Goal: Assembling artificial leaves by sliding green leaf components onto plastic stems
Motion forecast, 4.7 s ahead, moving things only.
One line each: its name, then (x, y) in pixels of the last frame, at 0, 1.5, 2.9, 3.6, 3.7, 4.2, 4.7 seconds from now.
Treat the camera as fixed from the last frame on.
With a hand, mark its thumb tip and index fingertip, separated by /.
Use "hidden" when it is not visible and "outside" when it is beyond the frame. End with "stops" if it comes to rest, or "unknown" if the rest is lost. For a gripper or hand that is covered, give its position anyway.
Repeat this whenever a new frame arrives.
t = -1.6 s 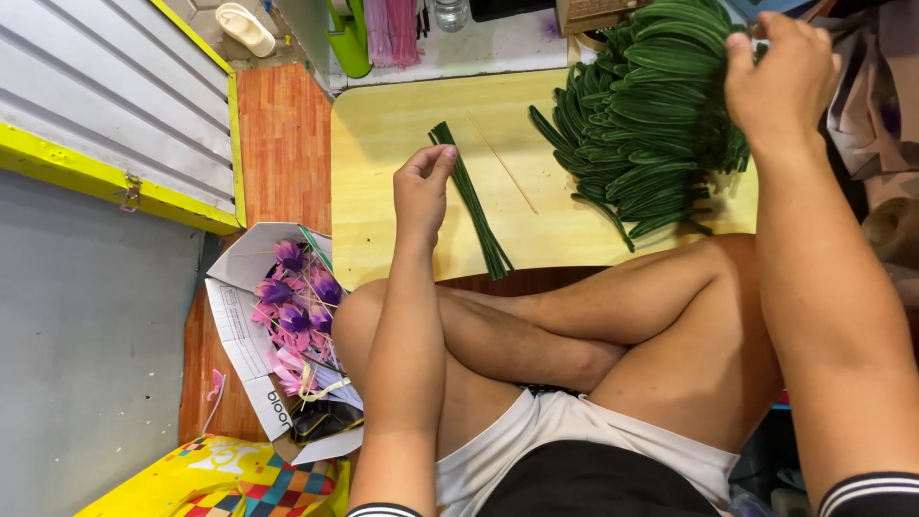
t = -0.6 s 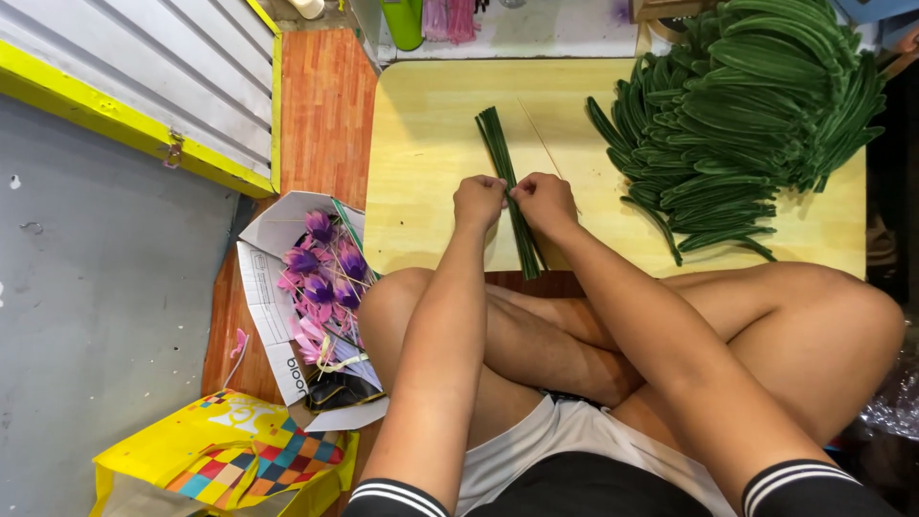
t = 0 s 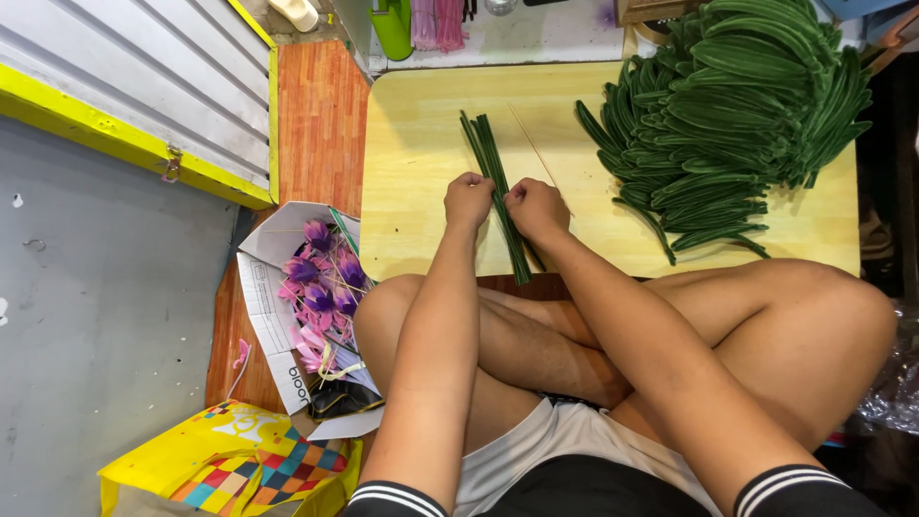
green pipe cleaner bunch: (492, 184) (518, 249) (498, 211) (502, 210) (502, 211) (557, 162) (564, 172)
left hand: (491, 187)/(491, 187) (481, 160)/(496, 157) (480, 176)/(481, 181) (499, 178)/(499, 183) (499, 180)/(499, 183) (561, 207)/(559, 199) (554, 206)/(544, 186)
right hand: (510, 198)/(511, 202) (543, 285)/(518, 272) (529, 255)/(518, 256) (523, 264)/(517, 256) (523, 267)/(519, 258) (573, 220)/(575, 216) (574, 217)/(573, 216)

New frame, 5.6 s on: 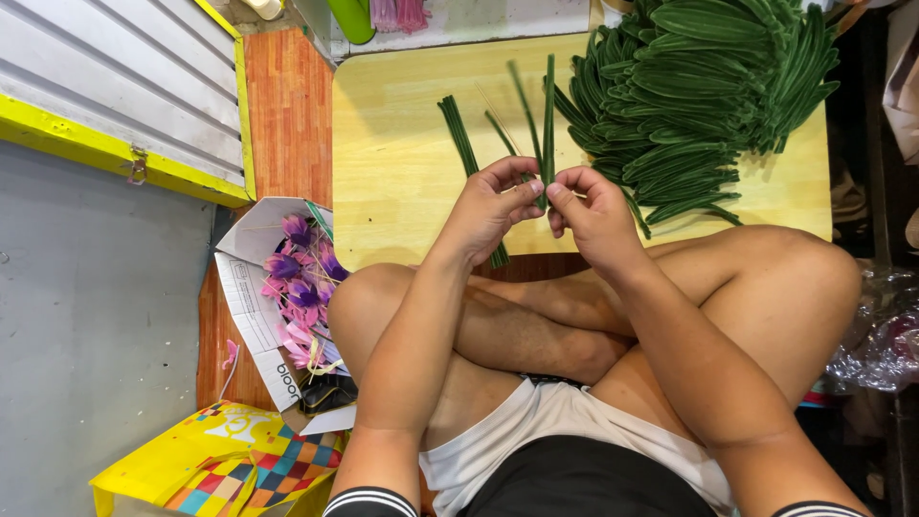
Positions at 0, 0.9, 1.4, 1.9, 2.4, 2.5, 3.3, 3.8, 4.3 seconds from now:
green pipe cleaner bunch: (544, 144) (551, 191) (530, 179) (537, 178) (539, 188) (538, 192) (545, 202) (555, 206) (571, 216)
left hand: (542, 183)/(540, 168) (544, 186)/(543, 171) (519, 163)/(515, 149) (525, 163)/(515, 164) (548, 192)/(553, 165) (551, 193)/(562, 168) (553, 207)/(552, 196) (549, 207)/(554, 205) (553, 209)/(572, 206)
right hand: (554, 187)/(554, 190) (563, 183)/(551, 181) (552, 197)/(555, 194) (550, 185)/(544, 196) (558, 188)/(552, 194) (557, 192)/(552, 194) (564, 206)/(559, 211) (565, 208)/(567, 213) (572, 216)/(571, 224)

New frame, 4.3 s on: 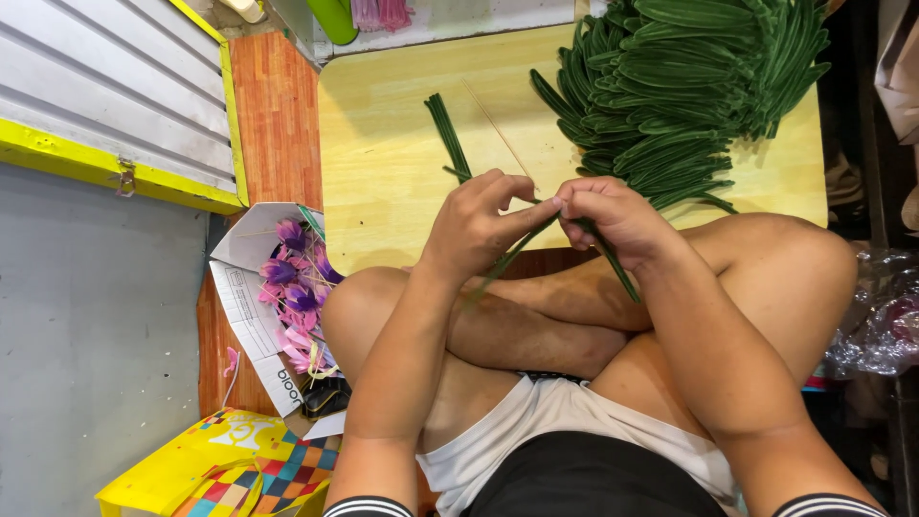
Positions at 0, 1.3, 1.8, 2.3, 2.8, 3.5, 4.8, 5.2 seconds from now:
green pipe cleaner bunch: (560, 210) (537, 177) (537, 184) (568, 231) (552, 194) (527, 186) (520, 145) (516, 141)
left hand: (541, 204)/(560, 201) (524, 169)/(524, 168) (525, 178)/(527, 179) (531, 198)/(536, 188) (512, 182)/(519, 177) (488, 165)/(490, 153) (538, 192)/(563, 154) (515, 186)/(563, 146)
right hand: (562, 209)/(562, 218) (540, 184)/(536, 180) (537, 186)/(536, 182) (541, 203)/(533, 201) (566, 191)/(559, 189) (542, 198)/(535, 203) (560, 177)/(573, 147) (562, 169)/(567, 159)

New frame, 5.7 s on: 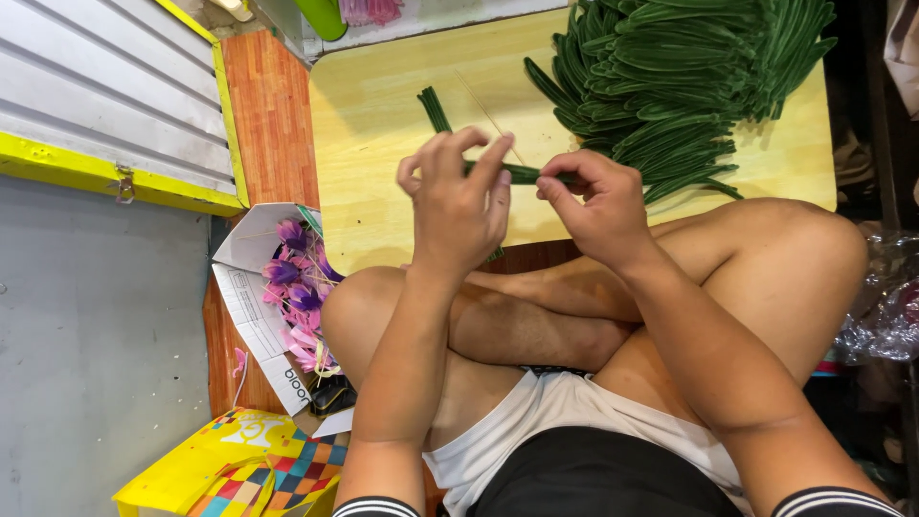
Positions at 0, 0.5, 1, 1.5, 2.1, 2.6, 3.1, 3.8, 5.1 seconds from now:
green pipe cleaner bunch: (517, 174) (508, 201) (510, 201) (510, 184) (526, 192) (513, 199) (503, 199) (505, 203) (622, 46)
left hand: (501, 169)/(509, 142) (507, 201)/(506, 216) (512, 203)/(513, 212) (515, 183)/(521, 186) (526, 195)/(539, 199) (521, 202)/(526, 205) (516, 197)/(523, 201) (523, 198)/(528, 203) (349, 122)/(371, 122)
right hand: (535, 178)/(542, 173) (525, 197)/(517, 195) (538, 193)/(537, 192) (525, 189)/(527, 189) (539, 187)/(530, 195) (523, 194)/(529, 193) (529, 193)/(532, 190) (530, 196)/(524, 198) (686, 58)/(674, 72)

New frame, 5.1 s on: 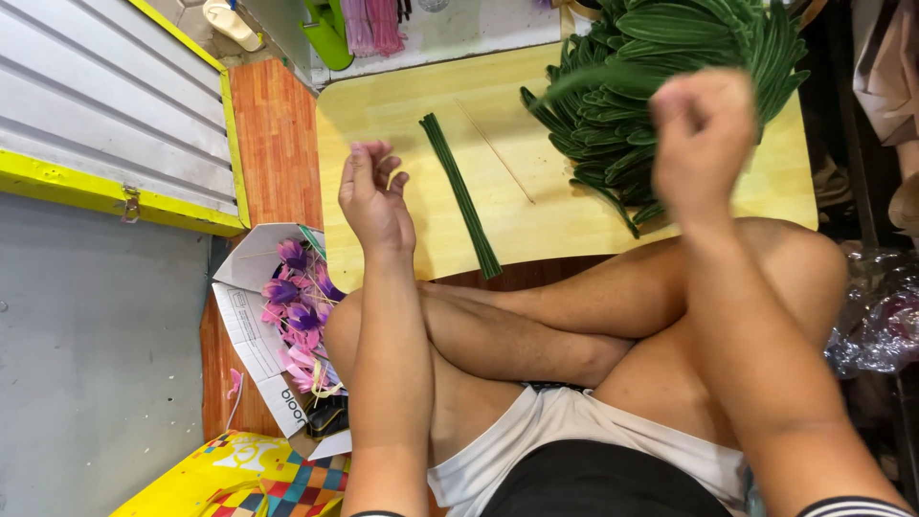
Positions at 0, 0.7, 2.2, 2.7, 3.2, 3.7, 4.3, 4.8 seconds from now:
green pipe cleaner bunch: hidden hidden (487, 164) (437, 191) (457, 237) (496, 194) (492, 203) (436, 199)
left hand: (356, 148)/(376, 148) (443, 170)/(445, 176) (457, 179)/(453, 180) (403, 144)/(415, 137) (406, 150)/(419, 148) (479, 159)/(497, 171) (484, 176)/(505, 179) (407, 163)/(407, 168)
right hand: (670, 90)/(659, 102) (555, 152)/(546, 140) (491, 189)/(491, 191) (483, 236)/(481, 233) (475, 269)/(454, 262) (492, 218)/(482, 242) (490, 213)/(488, 247) (487, 219)/(482, 196)

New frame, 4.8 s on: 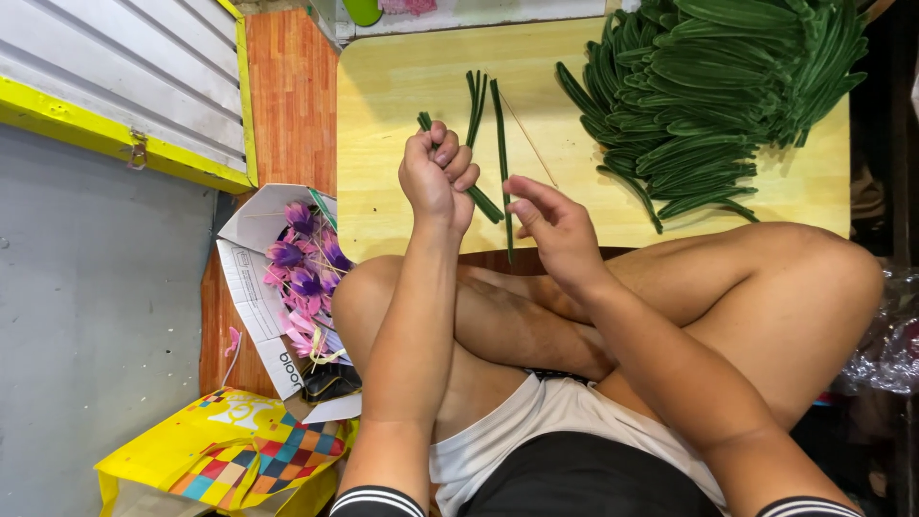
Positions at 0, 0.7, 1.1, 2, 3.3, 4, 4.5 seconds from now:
green pipe cleaner bunch: (462, 175) (472, 171) (533, 117) (538, 117) (516, 155) (550, 173) (547, 196)
left hand: (436, 134)/(435, 140) (455, 133)/(455, 138) (539, 167)/(537, 160) (540, 167)/(544, 159) (506, 143)/(510, 135) (555, 181)/(553, 150) (532, 195)/(556, 191)
right hand: (515, 201)/(512, 177) (498, 221)/(492, 217) (548, 177)/(548, 174) (552, 169)/(551, 171) (552, 182)/(550, 181) (562, 180)/(552, 185) (555, 203)/(554, 213)

